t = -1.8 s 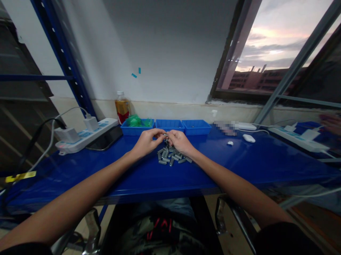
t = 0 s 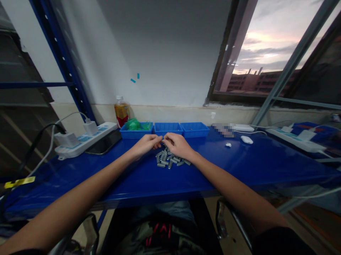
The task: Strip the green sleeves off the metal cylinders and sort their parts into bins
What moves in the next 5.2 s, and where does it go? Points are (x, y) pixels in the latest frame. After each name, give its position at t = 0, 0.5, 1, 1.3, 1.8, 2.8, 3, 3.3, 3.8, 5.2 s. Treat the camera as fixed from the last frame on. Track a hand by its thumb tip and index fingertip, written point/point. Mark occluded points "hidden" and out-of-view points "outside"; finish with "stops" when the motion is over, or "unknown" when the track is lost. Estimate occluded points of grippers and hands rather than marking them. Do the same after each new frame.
small metal part: (163, 140) (163, 140) (164, 138) (164, 138) (179, 131) hidden hidden hidden hidden hidden
silver metal cylinder: hidden hidden hidden hidden hidden (156, 145) (157, 144) (160, 142) (163, 139) (164, 138)
left hand: (164, 137)/(161, 146) (165, 139)/(162, 147) (164, 140)/(163, 139) (164, 142)/(164, 139) (159, 144)/(161, 142) (154, 146)/(153, 146) (155, 146)/(154, 145) (158, 144)/(157, 142) (162, 142)/(162, 139) (163, 136)/(162, 143)
right hand: (164, 142)/(166, 144) (163, 142)/(165, 146) (164, 139)/(166, 143) (164, 137)/(167, 143) (179, 130)/(180, 132) (191, 129)/(192, 130) (191, 129)/(192, 130) (184, 129)/(184, 131) (166, 140)/(167, 142) (166, 139)/(166, 137)

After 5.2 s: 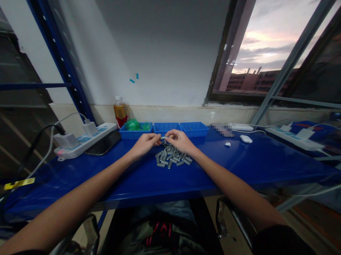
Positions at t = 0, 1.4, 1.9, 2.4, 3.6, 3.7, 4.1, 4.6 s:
silver metal cylinder: (164, 138) (165, 136) (165, 137) (164, 137) (172, 132) (177, 129) (179, 129) hidden
left hand: (163, 136)/(162, 143) (163, 139)/(163, 140) (163, 140)/(162, 139) (162, 139)/(161, 138) (161, 144)/(163, 143) stops
right hand: (165, 139)/(166, 137) (166, 135)/(166, 137) (166, 137)/(165, 135) (166, 138)/(165, 136) (174, 134)/(171, 132) (178, 131)/(176, 130) (180, 130)/(178, 129) (176, 132)/(174, 133)

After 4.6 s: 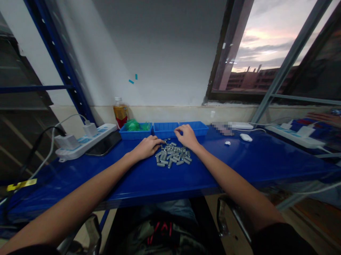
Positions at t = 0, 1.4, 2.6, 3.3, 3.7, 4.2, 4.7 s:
small metal part: hidden (163, 140) (164, 139) (164, 136) (163, 137) (167, 135) (192, 125)
left hand: (160, 146)/(164, 144) (161, 144)/(163, 142) (163, 141)/(164, 140) (161, 137)/(162, 135) (163, 137)/(162, 141) (163, 141)/(163, 136) (161, 148)/(163, 146)
right hand: (175, 132)/(174, 132) (165, 141)/(164, 144) (164, 141)/(164, 142) (165, 138)/(164, 139) (165, 139)/(163, 138) (168, 134)/(168, 136) (192, 126)/(192, 126)

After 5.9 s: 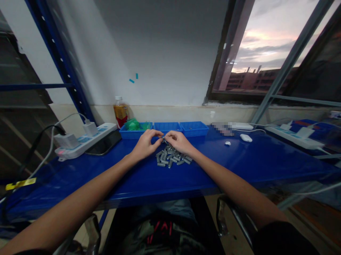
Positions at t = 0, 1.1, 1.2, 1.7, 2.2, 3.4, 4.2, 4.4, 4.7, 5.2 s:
small metal part: (164, 137) (175, 128) (185, 124) (192, 127) hidden hidden hidden hidden hidden hidden
silver metal cylinder: hidden hidden hidden (164, 141) (166, 136) (168, 134) (181, 128) hidden hidden hidden
left hand: (162, 139)/(163, 137) (163, 142)/(163, 140) (163, 143)/(162, 142) (164, 142)/(162, 142) (164, 138)/(164, 136) (167, 135)/(166, 133) (164, 146)/(166, 146) (163, 145)/(163, 144) (164, 140)/(165, 138) (165, 140)/(167, 137)
right hand: (164, 137)/(166, 141) (176, 130)/(176, 130) (185, 127)/(184, 126) (192, 128)/(190, 127) (170, 134)/(172, 140) (170, 133)/(170, 138) (182, 130)/(182, 128) (182, 130)/(182, 128) (174, 133)/(173, 135) (169, 139)/(169, 143)

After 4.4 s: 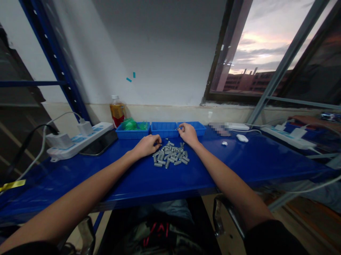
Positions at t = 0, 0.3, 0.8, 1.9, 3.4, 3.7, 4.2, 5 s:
small metal part: hidden (161, 137) (164, 138) (173, 130) hidden hidden hidden hidden
left hand: (160, 145)/(160, 144) (161, 140)/(162, 138) (162, 140)/(164, 137) (164, 143)/(163, 141) (161, 140)/(162, 137) (160, 140)/(162, 140) (160, 144)/(163, 141) (157, 145)/(162, 146)
right hand: (179, 130)/(179, 128) (171, 133)/(171, 135) (166, 139)/(166, 143) (174, 131)/(174, 131) (165, 136)/(165, 142) (165, 137)/(164, 142) (170, 137)/(170, 139) (169, 139)/(167, 140)

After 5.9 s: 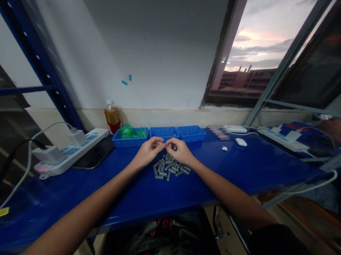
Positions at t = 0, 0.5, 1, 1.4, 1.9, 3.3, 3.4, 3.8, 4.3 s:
small metal part: (165, 145) (163, 143) (182, 129) hidden hidden hidden hidden hidden hidden
small metal part: hidden hidden hidden hidden (162, 144) (162, 145) (162, 145) (189, 133) hidden
left hand: (164, 145)/(164, 143) (162, 144)/(161, 142) (160, 147)/(166, 148) (164, 153)/(166, 152) (161, 149)/(163, 142) (163, 150)/(159, 141) (163, 149)/(161, 141) (163, 161)/(162, 161) (161, 159)/(162, 162)
right hand: (166, 148)/(166, 148) (164, 145)/(164, 146) (183, 130)/(183, 132) (181, 134)/(180, 135) (168, 144)/(168, 146) (162, 145)/(162, 150) (164, 143)/(164, 147) (189, 133)/(188, 134) (188, 134)/(188, 135)

